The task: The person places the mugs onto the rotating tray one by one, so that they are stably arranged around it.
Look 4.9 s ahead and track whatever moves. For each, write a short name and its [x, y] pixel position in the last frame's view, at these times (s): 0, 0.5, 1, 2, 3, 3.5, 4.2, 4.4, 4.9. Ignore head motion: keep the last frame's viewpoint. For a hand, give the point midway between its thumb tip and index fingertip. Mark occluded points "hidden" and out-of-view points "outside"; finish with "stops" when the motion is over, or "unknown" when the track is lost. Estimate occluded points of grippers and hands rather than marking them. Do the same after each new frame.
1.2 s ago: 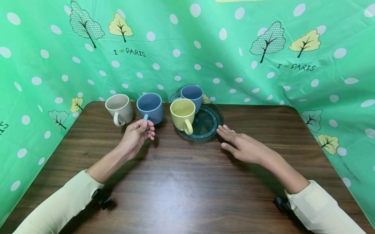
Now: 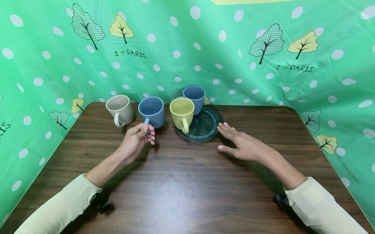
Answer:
blue mug: [152, 112] [153, 114] [154, 116] [154, 119] stops
blue mug: [194, 99] [195, 99] [195, 99] [196, 99] [199, 99] [200, 100] [202, 100] stops
left hand: [155, 128] [156, 130] [157, 132] [158, 135] [159, 136] stops

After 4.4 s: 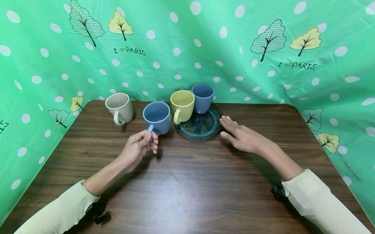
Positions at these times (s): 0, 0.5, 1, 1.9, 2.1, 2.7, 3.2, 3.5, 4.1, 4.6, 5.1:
blue mug: [157, 118] [156, 118] [155, 117] [159, 117] [160, 117] [163, 116] [166, 114] [168, 114] [171, 112] [173, 112] [175, 112]
yellow mug: [182, 106] [183, 105] [184, 104] [185, 103] hidden hidden hidden hidden hidden hidden [190, 99]
blue mug: [203, 98] [205, 99] [206, 99] [208, 100] hidden hidden hidden hidden hidden hidden [212, 103]
left hand: [160, 136] [159, 137] [158, 136] [162, 136] [163, 136] [166, 135] [168, 134] [170, 134] [174, 131] [176, 130] [180, 129]

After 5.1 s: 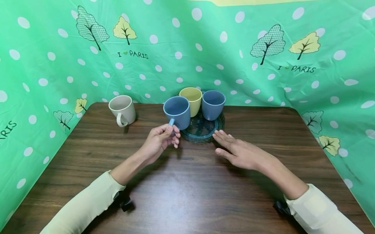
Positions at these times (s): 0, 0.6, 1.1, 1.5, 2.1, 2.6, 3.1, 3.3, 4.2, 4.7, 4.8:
blue mug: [177, 113] [180, 112] [182, 113] stops
left hand: [181, 130] [184, 130] [189, 130] [192, 129] [198, 129] [199, 129] [197, 128] [196, 129] [188, 130] [182, 128] [181, 127]

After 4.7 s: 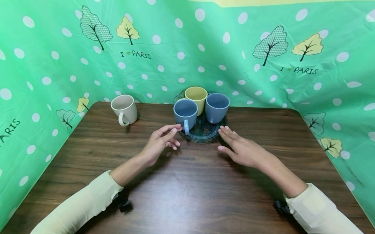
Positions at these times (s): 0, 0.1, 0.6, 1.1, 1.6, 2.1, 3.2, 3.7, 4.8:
yellow mug: [196, 99] [196, 99] [197, 100] [198, 100] [199, 100] [200, 100] [202, 100] hidden [204, 100]
left hand: [184, 128] [183, 127] [175, 127] [170, 127] [165, 127] [159, 127] [145, 124] [137, 124] [123, 124]

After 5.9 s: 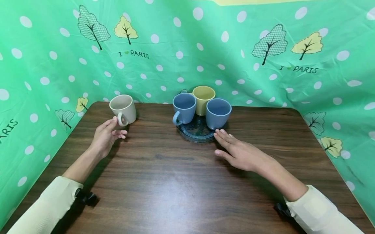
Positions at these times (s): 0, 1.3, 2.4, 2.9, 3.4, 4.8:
beige mug: [123, 109] [122, 108] [125, 109] [128, 109] [130, 108] [139, 111]
left hand: [124, 119] [130, 116] [129, 119] [131, 119] [133, 121] [140, 125]

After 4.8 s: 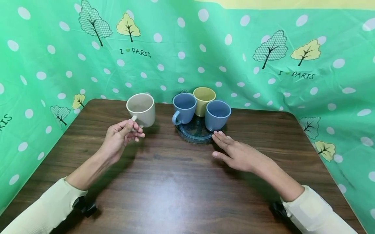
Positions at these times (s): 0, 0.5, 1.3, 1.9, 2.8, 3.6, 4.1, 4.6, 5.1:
beige mug: [141, 110] [145, 112] [150, 114] [154, 115] [160, 117] [162, 118] [165, 119] [169, 120] [174, 120]
left hand: [141, 124] [143, 127] [146, 130] [149, 131] [154, 133] [155, 134] [158, 136] [162, 136] [168, 136]

